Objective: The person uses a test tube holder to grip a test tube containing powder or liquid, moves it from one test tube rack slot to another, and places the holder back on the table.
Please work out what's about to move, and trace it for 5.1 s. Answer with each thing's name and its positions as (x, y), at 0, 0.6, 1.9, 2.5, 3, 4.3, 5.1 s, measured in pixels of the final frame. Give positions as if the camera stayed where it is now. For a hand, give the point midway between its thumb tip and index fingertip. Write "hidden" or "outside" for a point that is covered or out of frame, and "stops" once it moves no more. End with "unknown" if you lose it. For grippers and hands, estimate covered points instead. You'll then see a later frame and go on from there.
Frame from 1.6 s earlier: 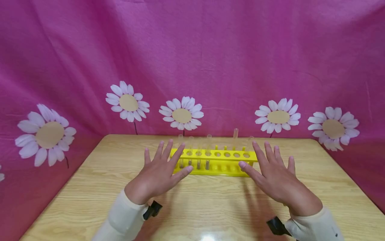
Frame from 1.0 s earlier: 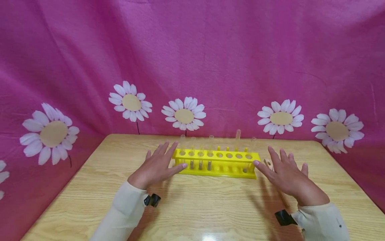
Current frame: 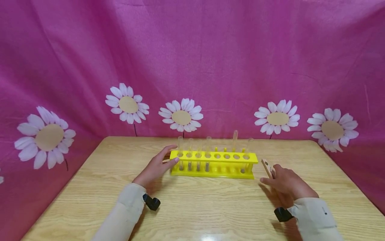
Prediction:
wooden test tube holder: (270, 171) (270, 173) (267, 171) (269, 173) (270, 163) (262, 143) (262, 144)
right hand: (265, 173) (270, 179) (272, 175) (274, 178) (274, 168) (267, 149) (266, 152)

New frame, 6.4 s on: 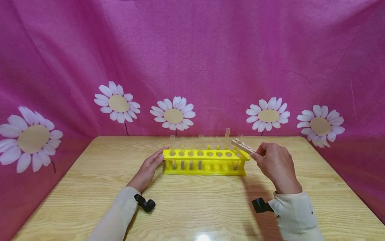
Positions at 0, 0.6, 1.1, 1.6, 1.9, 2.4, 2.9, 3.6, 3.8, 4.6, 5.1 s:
wooden test tube holder: (248, 149) (249, 149) (250, 145) (251, 141) (250, 137) (249, 134) (244, 135) (242, 143) (242, 146) (241, 151) (241, 150)
glass test tube with powder: (238, 153) (238, 152) (239, 148) (240, 144) (240, 139) (238, 136) (233, 137) (231, 146) (231, 149) (230, 153) (230, 153)
right hand: (253, 155) (254, 155) (255, 152) (256, 148) (256, 144) (256, 142) (250, 143) (247, 149) (247, 151) (245, 157) (245, 157)

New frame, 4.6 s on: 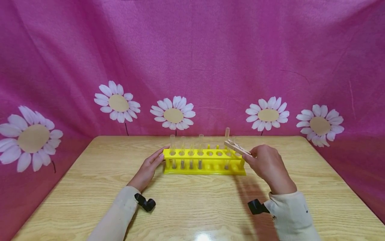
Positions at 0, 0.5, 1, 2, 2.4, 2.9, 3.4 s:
wooden test tube holder: (241, 150) (241, 150) (241, 145) (246, 135) (255, 137) (263, 146) (262, 158)
right hand: (245, 157) (245, 156) (246, 151) (251, 143) (259, 144) (264, 152) (265, 159)

